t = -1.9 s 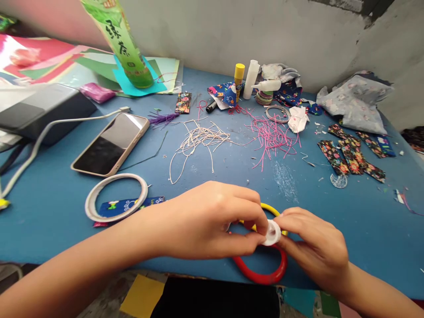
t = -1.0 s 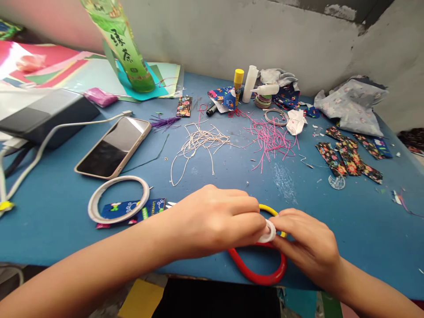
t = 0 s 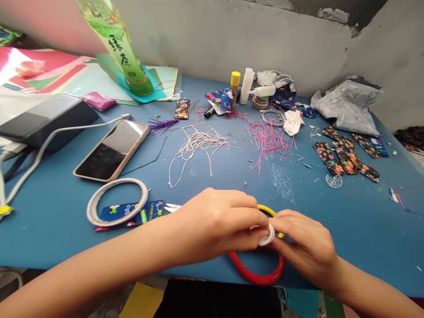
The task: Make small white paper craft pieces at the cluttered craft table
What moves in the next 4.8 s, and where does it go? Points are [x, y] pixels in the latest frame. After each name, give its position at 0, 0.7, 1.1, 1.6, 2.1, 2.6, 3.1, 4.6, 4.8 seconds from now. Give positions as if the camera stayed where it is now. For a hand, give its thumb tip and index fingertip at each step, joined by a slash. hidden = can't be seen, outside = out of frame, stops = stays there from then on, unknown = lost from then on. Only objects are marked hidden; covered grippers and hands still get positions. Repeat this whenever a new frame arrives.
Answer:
white plastic nozzle cap: [268, 234] [275, 227] [269, 226] [262, 224] [265, 228] [269, 225] [270, 225] [261, 226] [260, 230]
left hand: [265, 229]/[262, 233] [258, 226]/[261, 233] [263, 219]/[254, 227] [261, 218]/[254, 226] [262, 225]/[259, 232] [257, 230]/[257, 237] [255, 233]/[248, 235] [255, 219]/[246, 225] [259, 225]/[245, 228]
right hand: [268, 235]/[261, 232] [278, 234]/[257, 229] [274, 234]/[254, 228] [264, 228]/[258, 226] [268, 233]/[254, 229] [273, 232]/[255, 227] [274, 233]/[256, 231] [265, 230]/[253, 228] [266, 232]/[254, 234]

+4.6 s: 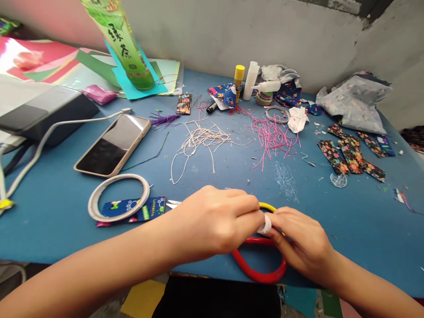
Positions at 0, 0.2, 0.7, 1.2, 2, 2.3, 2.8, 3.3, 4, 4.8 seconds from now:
white plastic nozzle cap: [266, 224] [265, 229] [272, 224] [279, 228] [276, 236] [267, 240] [269, 251] [273, 238] [274, 243] [282, 244]
left hand: [261, 217]/[250, 223] [265, 224]/[249, 227] [264, 221]/[250, 237] [262, 230]/[258, 251] [263, 243]/[277, 250] [249, 233]/[264, 247] [269, 242]/[263, 243] [264, 251]/[273, 250] [271, 245]/[264, 269] [274, 245]/[271, 248]
right hand: [269, 229]/[257, 227] [270, 231]/[258, 233] [275, 230]/[259, 229] [280, 235]/[267, 239] [279, 228]/[266, 234] [272, 231]/[258, 236] [274, 232]/[262, 241] [276, 231]/[264, 239] [279, 235]/[266, 241] [288, 237]/[268, 235]

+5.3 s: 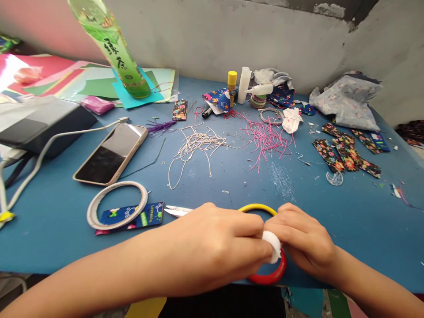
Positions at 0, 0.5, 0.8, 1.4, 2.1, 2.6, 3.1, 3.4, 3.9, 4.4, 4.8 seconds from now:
white plastic nozzle cap: [272, 246] [275, 243] [270, 244] [271, 243] [271, 239] [264, 238] [270, 232] [269, 238] [270, 239] [271, 241] [266, 243]
left hand: [260, 253]/[255, 255] [261, 242]/[259, 242] [254, 246]/[262, 249] [255, 231]/[257, 237] [258, 242]/[252, 241] [259, 234]/[249, 238] [263, 239]/[250, 239] [263, 237]/[263, 235] [260, 233]/[269, 239] [258, 241]/[263, 246] [251, 241]/[252, 244]
right hand: [277, 236]/[261, 238] [280, 236]/[265, 239] [279, 237]/[263, 241] [280, 236]/[265, 241] [278, 236]/[263, 236] [272, 235]/[259, 235] [272, 225]/[263, 236] [275, 230]/[264, 242] [275, 233]/[262, 241] stops

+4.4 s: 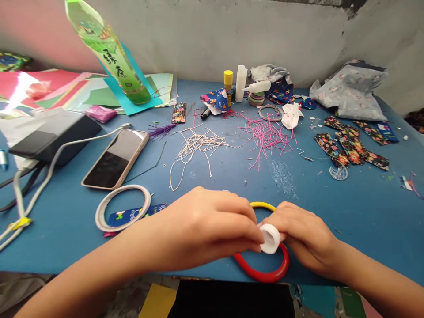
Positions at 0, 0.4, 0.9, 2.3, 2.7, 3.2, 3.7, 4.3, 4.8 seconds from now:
white plastic nozzle cap: [270, 238] [265, 240] [274, 218] [284, 213] [275, 227] [264, 227] [266, 223] [278, 233] [271, 229]
left hand: [255, 239]/[261, 243] [250, 239]/[252, 242] [250, 226]/[267, 218] [235, 212]/[241, 214] outside [247, 227]/[255, 224] [252, 238]/[250, 233] [256, 234]/[264, 236] [262, 230]/[261, 229]
right hand: [275, 230]/[261, 237] [274, 232]/[263, 237] [284, 218]/[274, 215] [287, 216]/[269, 215] [285, 225]/[269, 224] [273, 230]/[262, 224] [278, 225]/[270, 220] [288, 232]/[280, 227] [280, 228]/[278, 230]

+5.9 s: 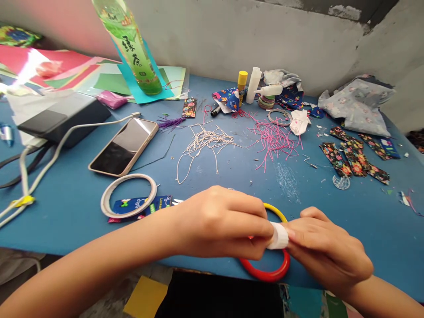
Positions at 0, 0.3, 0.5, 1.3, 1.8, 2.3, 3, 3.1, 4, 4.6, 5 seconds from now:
white plastic nozzle cap: [278, 236] [283, 234] [281, 235] [289, 229] [286, 221] [254, 176] [211, 131] [224, 146] [270, 197] [268, 200] [269, 201]
metal pin with clear round charm: [341, 182] [341, 182] [341, 182] [341, 182] [341, 182] [341, 182] [341, 182] [341, 182] [333, 243] [315, 242] [311, 242]
left hand: [268, 234]/[263, 243] [272, 233]/[273, 249] [272, 237]/[272, 250] [273, 233]/[270, 241] [262, 209]/[275, 190] [262, 191]/[273, 168] [230, 146]/[233, 126] [238, 162]/[238, 147] [272, 210]/[278, 187] [271, 212]/[276, 192] [271, 212]/[278, 197]
right hand: [286, 235]/[286, 239] [287, 235]/[288, 239] [284, 235]/[287, 239] [294, 231]/[295, 230] [291, 226]/[286, 221] [318, 203]/[309, 197] [330, 158]/[330, 155] [329, 165]/[328, 161] [295, 203]/[287, 204] [304, 210]/[297, 208] [299, 210]/[289, 205]

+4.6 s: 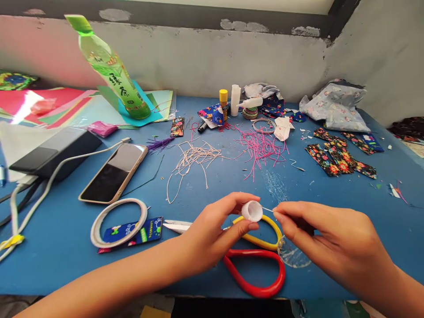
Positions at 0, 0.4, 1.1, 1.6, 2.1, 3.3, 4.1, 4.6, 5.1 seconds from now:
white plastic nozzle cap: [252, 211] [252, 212] [251, 225] [252, 230] [252, 226] [252, 225] [253, 223] [253, 220] [254, 220]
metal pin with clear round charm: [294, 250] [291, 251] [297, 255] [306, 258] [300, 252] [297, 252] [294, 257] hidden hidden
left hand: [254, 223]/[259, 202] [254, 224]/[260, 207] [254, 232]/[267, 225] [255, 236]/[268, 229] [252, 233]/[267, 216] [249, 233]/[266, 217] [244, 227]/[269, 215] [250, 228]/[266, 211] [254, 232]/[263, 211]
right hand: [282, 218]/[274, 217] [278, 219]/[268, 215] [273, 218]/[268, 223] [279, 226]/[272, 227] [295, 231]/[282, 233] [292, 232]/[279, 231] [288, 231]/[277, 237] [296, 239]/[276, 229] [293, 238]/[273, 222]

